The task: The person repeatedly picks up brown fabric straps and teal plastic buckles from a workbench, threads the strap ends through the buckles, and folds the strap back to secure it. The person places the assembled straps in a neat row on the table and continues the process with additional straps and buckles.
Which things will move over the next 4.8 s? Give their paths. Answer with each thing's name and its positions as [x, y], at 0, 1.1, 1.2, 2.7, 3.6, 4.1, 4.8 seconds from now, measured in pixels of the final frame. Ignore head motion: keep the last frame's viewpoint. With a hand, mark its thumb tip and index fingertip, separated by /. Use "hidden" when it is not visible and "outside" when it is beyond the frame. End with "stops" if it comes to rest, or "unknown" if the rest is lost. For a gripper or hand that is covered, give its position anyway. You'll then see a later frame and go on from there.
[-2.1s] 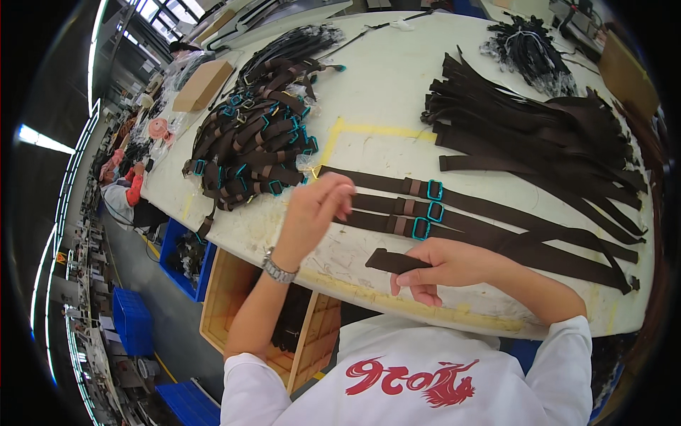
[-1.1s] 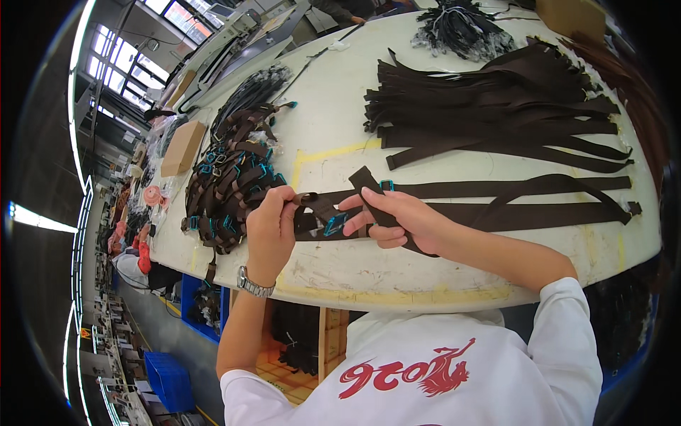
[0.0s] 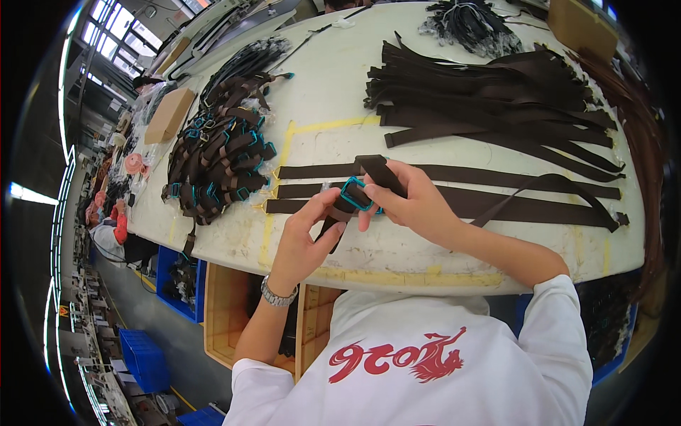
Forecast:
long brown fabric strap: [492, 211] [483, 244] [485, 246] [489, 234] [478, 252] [474, 261] [477, 260]
short strap with teal buckle and gold clip: [340, 206] [304, 223] [306, 224] [332, 240] [340, 273] [339, 273] [340, 257]
left hand: [339, 224]/[339, 190] [375, 247]/[376, 217] [374, 250]/[377, 220] [390, 275]/[385, 237] [380, 330]/[392, 294] [383, 329]/[392, 293] [380, 313]/[394, 276]
right hand: [365, 187]/[365, 189] [388, 232]/[394, 229] [388, 235]/[395, 233] [408, 259]/[401, 279] [399, 309]/[395, 328] [400, 309]/[403, 326] [404, 303]/[393, 288]

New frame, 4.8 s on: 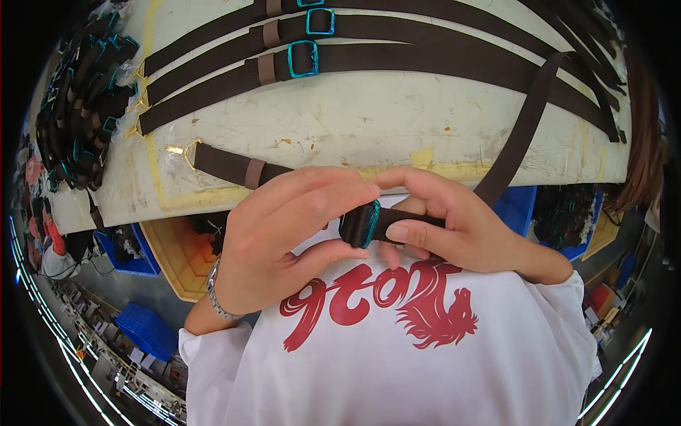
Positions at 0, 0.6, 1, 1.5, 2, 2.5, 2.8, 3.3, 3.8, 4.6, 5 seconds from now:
long brown fabric strap: [509, 160] [504, 163] [490, 157] [496, 155] [502, 156] [508, 149] [523, 152] [621, 208] [563, 140] [487, 178] [480, 176]
short strap with teal buckle and gold clip: [261, 175] [252, 177] [255, 183] [256, 173] [288, 160] [294, 150] [273, 111] [259, 40] [363, 89] [444, 143] [439, 144]
left hand: [356, 251]/[370, 192] [355, 258]/[365, 201] [343, 266]/[357, 204] [355, 251]/[356, 188] [373, 238]/[350, 239] [325, 220]/[312, 208] [229, 230]/[279, 198] unknown
right hand: [393, 231]/[365, 201] [376, 230]/[334, 183] [362, 234]/[336, 224] [367, 224]/[347, 209] [390, 208]/[364, 192] [387, 225]/[369, 199] [369, 202]/[344, 161] [401, 149]/[472, 159] [377, 241]/[342, 189] [373, 242]/[351, 224] [370, 247]/[348, 221]

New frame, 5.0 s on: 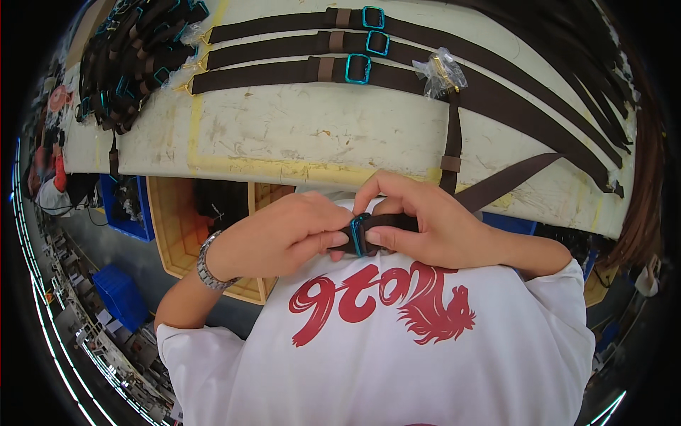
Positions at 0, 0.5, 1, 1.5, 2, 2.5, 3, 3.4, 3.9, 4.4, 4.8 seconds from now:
long brown fabric strap: [481, 194] [482, 191] [478, 194] [480, 193] [482, 192] [480, 190] [483, 189] [498, 190] [482, 206] [527, 179] [512, 184]
short strap with teal buckle and gold clip: [451, 162] [455, 159] [455, 164] [458, 171] [458, 171] [462, 170] [459, 171] [463, 177] [458, 175] [449, 144] [438, 140]
left hand: [344, 242]/[340, 243] [356, 214]/[360, 224] [350, 237]/[348, 236] [358, 236]/[360, 234] [359, 239]/[366, 237] [362, 241]/[359, 240] [352, 240]/[364, 206] [374, 232]/[383, 214] [317, 163]/[337, 159] [379, 187]/[383, 189] [397, 176]/[395, 177]
right hand: [378, 239]/[363, 213] [375, 241]/[363, 191] [378, 257]/[363, 210] [383, 261]/[371, 212] [387, 269]/[367, 223] [387, 262]/[369, 216] [379, 265]/[363, 221] [375, 269]/[361, 228] [474, 160]/[476, 172] [454, 110]/[411, 104] [412, 143]/[401, 151]

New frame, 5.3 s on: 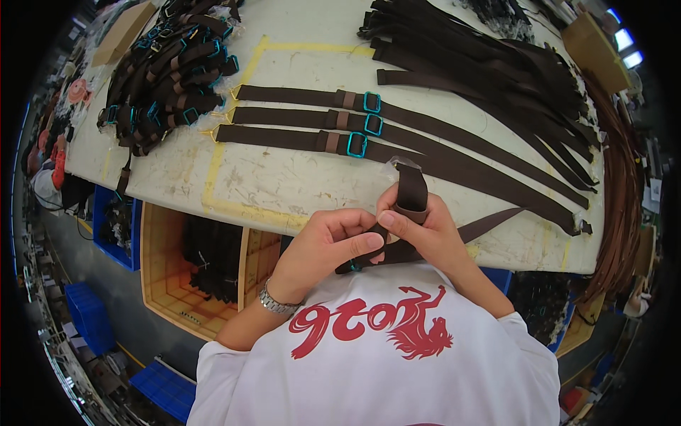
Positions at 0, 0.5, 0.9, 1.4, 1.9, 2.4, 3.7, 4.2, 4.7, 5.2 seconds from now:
long brown fabric strap: [471, 229] [464, 231] [459, 241] [455, 242] [449, 222] [460, 224] [442, 236] [458, 220] [467, 241] [470, 243]
short strap with teal buckle and gold clip: [411, 208] [395, 210] [393, 212] [387, 208] [352, 220] [344, 231] [351, 288] [341, 271] [344, 296] [353, 305]
left hand: [380, 241]/[380, 241] [383, 238]/[383, 238] [375, 229]/[367, 226] [362, 219]/[363, 206] [341, 233]/[328, 236] [304, 217]/[324, 242] [353, 300]/[349, 274] [343, 275]/[344, 266] [356, 326]/[376, 258] [364, 316]/[370, 283]
right hand: [383, 216]/[381, 217] [411, 175]/[380, 213] [406, 184]/[366, 212] [394, 193]/[360, 206] [352, 232]/[351, 251] [372, 257]/[393, 228] [389, 305]/[392, 295] [406, 284]/[383, 264] [368, 292]/[381, 317] [410, 311]/[430, 328]

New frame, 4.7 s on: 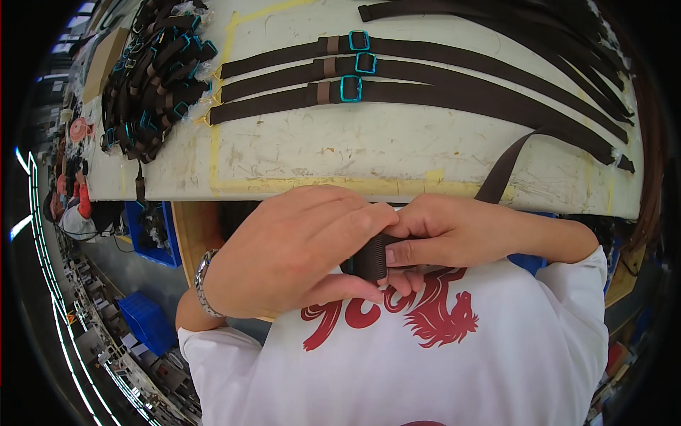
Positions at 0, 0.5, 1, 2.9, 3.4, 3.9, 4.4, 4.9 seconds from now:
long brown fabric strap: [496, 181] [501, 183] [492, 161] [508, 132] stops
short strap with teal buckle and gold clip: [356, 261] [371, 270] [377, 251] [288, 120] stops
long brown fabric strap: hidden hidden hidden [515, 25] outside outside [428, 46] [525, 105]
left hand: [368, 296]/[380, 214] [383, 281]/[383, 243] [374, 273]/[369, 238] [257, 101]/[254, 88] [281, 68]/[286, 55] [158, 81]/[181, 73] [250, 74]/[257, 81] [341, 77]/[351, 93]
right hand: [378, 256]/[399, 282] [431, 274]/[459, 292] [438, 264]/[452, 240] [423, 8]/outside outside [558, 35]/[562, 41] unknown

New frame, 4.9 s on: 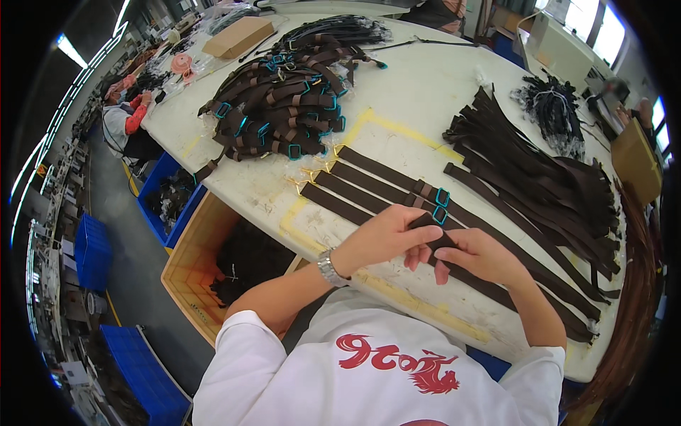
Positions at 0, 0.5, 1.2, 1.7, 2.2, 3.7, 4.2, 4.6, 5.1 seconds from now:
long brown fabric strap: [521, 279] [537, 283] [537, 282] [529, 299] [527, 299] [461, 305] [459, 316] [458, 327] [457, 340]
short strap with teal buckle and gold clip: hidden [312, 82] [411, 199] [420, 216] [422, 224] [385, 208] [374, 209] [372, 215] [365, 219]
left hand: [432, 222]/[429, 233] [310, 99]/[315, 90] [411, 195]/[415, 200] [400, 211]/[427, 197] [398, 217]/[425, 203] [435, 279]/[450, 243] [430, 266]/[439, 225] [424, 275]/[435, 236] [421, 283]/[433, 248]
right hand: [443, 254]/[431, 250] [430, 287]/[428, 297] [446, 197]/[428, 198] [441, 225]/[426, 229] [446, 237]/[439, 234] [448, 249]/[459, 256] [454, 248]/[442, 259] [449, 255]/[442, 283] [448, 256]/[445, 281]

